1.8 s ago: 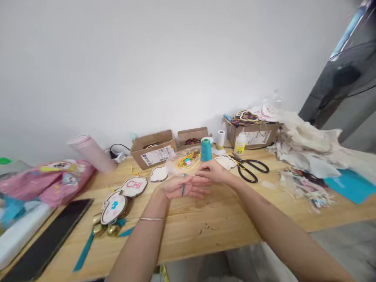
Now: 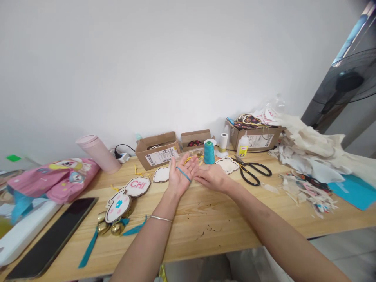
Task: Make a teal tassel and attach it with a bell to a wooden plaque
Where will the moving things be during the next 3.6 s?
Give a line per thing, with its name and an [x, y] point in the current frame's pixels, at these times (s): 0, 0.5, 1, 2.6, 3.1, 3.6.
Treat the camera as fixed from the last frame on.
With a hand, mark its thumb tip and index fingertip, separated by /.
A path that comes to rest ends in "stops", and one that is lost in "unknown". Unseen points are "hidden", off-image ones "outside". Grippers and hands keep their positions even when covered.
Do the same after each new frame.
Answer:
loop of wound teal thread: [183, 174] [199, 186] [183, 178] [179, 174] [183, 175] [186, 178]
left hand: [175, 157]/[189, 154] [194, 164]/[221, 184] [166, 159]/[188, 153] [170, 163]/[176, 154] [178, 159]/[187, 150] [171, 158]/[190, 147]
right hand: [195, 178]/[195, 179] [200, 170]/[198, 171] [196, 178]/[196, 181] unknown

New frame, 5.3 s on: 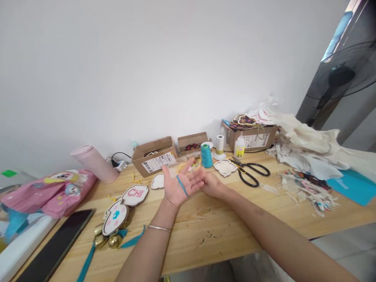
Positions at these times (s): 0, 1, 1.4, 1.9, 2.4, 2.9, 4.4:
loop of wound teal thread: [182, 186] [194, 196] [188, 197] [175, 178] [191, 187] [187, 192] [185, 191]
left hand: [164, 166]/[191, 160] [189, 170]/[217, 188] [176, 170]/[209, 190] [156, 167]/[173, 155] [180, 166]/[204, 167] [174, 167]/[209, 178] [187, 170]/[209, 177]

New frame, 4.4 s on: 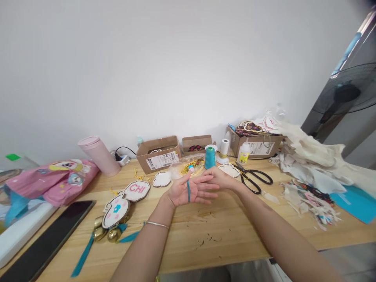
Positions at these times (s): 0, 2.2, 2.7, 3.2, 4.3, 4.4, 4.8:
teal thread spool: [210, 158] [226, 208] [219, 178] [214, 157] [213, 152] stops
loop of wound teal thread: [189, 191] [201, 207] [109, 221] [104, 223] [186, 176] [180, 170] [191, 174]
left hand: [192, 170]/[214, 179] [232, 215]/[227, 200] [100, 189]/[112, 183] [106, 197]/[122, 188] [168, 145]/[201, 140] [162, 143]/[192, 137] [183, 155]/[206, 157]
right hand: [202, 180]/[203, 186] [237, 199]/[229, 188] unknown

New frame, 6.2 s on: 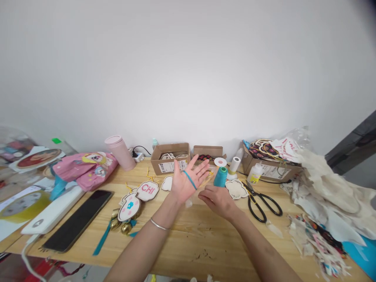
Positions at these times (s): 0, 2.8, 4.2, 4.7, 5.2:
loop of wound teal thread: [189, 179] [186, 172] [183, 159] [198, 171] [190, 165]
left hand: [177, 160]/[200, 156] [174, 150]/[193, 144] [168, 137]/[189, 132] [195, 150]/[221, 160] [173, 141]/[199, 136]
right hand: [201, 195]/[201, 199] [207, 195]/[204, 198] [193, 166]/[187, 174] [204, 166]/[204, 169] [200, 171]/[199, 175]

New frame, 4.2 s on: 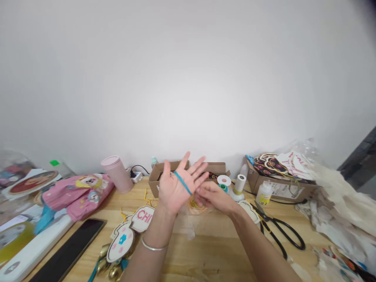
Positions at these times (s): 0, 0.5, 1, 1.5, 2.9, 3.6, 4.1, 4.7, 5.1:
loop of wound teal thread: [183, 183] [200, 197] [191, 189] [203, 195] [194, 196] [211, 208] [188, 191] [169, 198] [190, 205]
left hand: [166, 159]/[189, 151] [196, 171]/[225, 182] [172, 163]/[199, 156] [201, 173]/[227, 185] [178, 168]/[214, 171] [217, 185]/[238, 203] [202, 194]/[207, 208] [182, 190]/[197, 216] [192, 175]/[215, 179]
right hand: [195, 189]/[188, 199] [206, 190]/[207, 193] [203, 195]/[201, 200] [207, 191]/[208, 193] unknown

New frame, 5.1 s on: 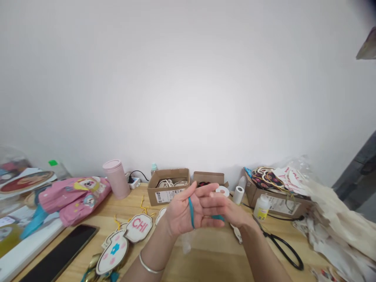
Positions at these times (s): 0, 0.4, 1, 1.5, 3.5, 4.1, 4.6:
loop of wound teal thread: [192, 212] [201, 211] [192, 204] [197, 199] [210, 225] [181, 210] [154, 199]
left hand: [194, 183]/[217, 187] [199, 184]/[229, 219] [179, 174]/[215, 180] [191, 177]/[213, 178] [217, 201]/[233, 216] [176, 181]/[190, 209] [150, 169]/[165, 156]
right hand: [209, 198]/[197, 205] [218, 202]/[218, 214] unknown

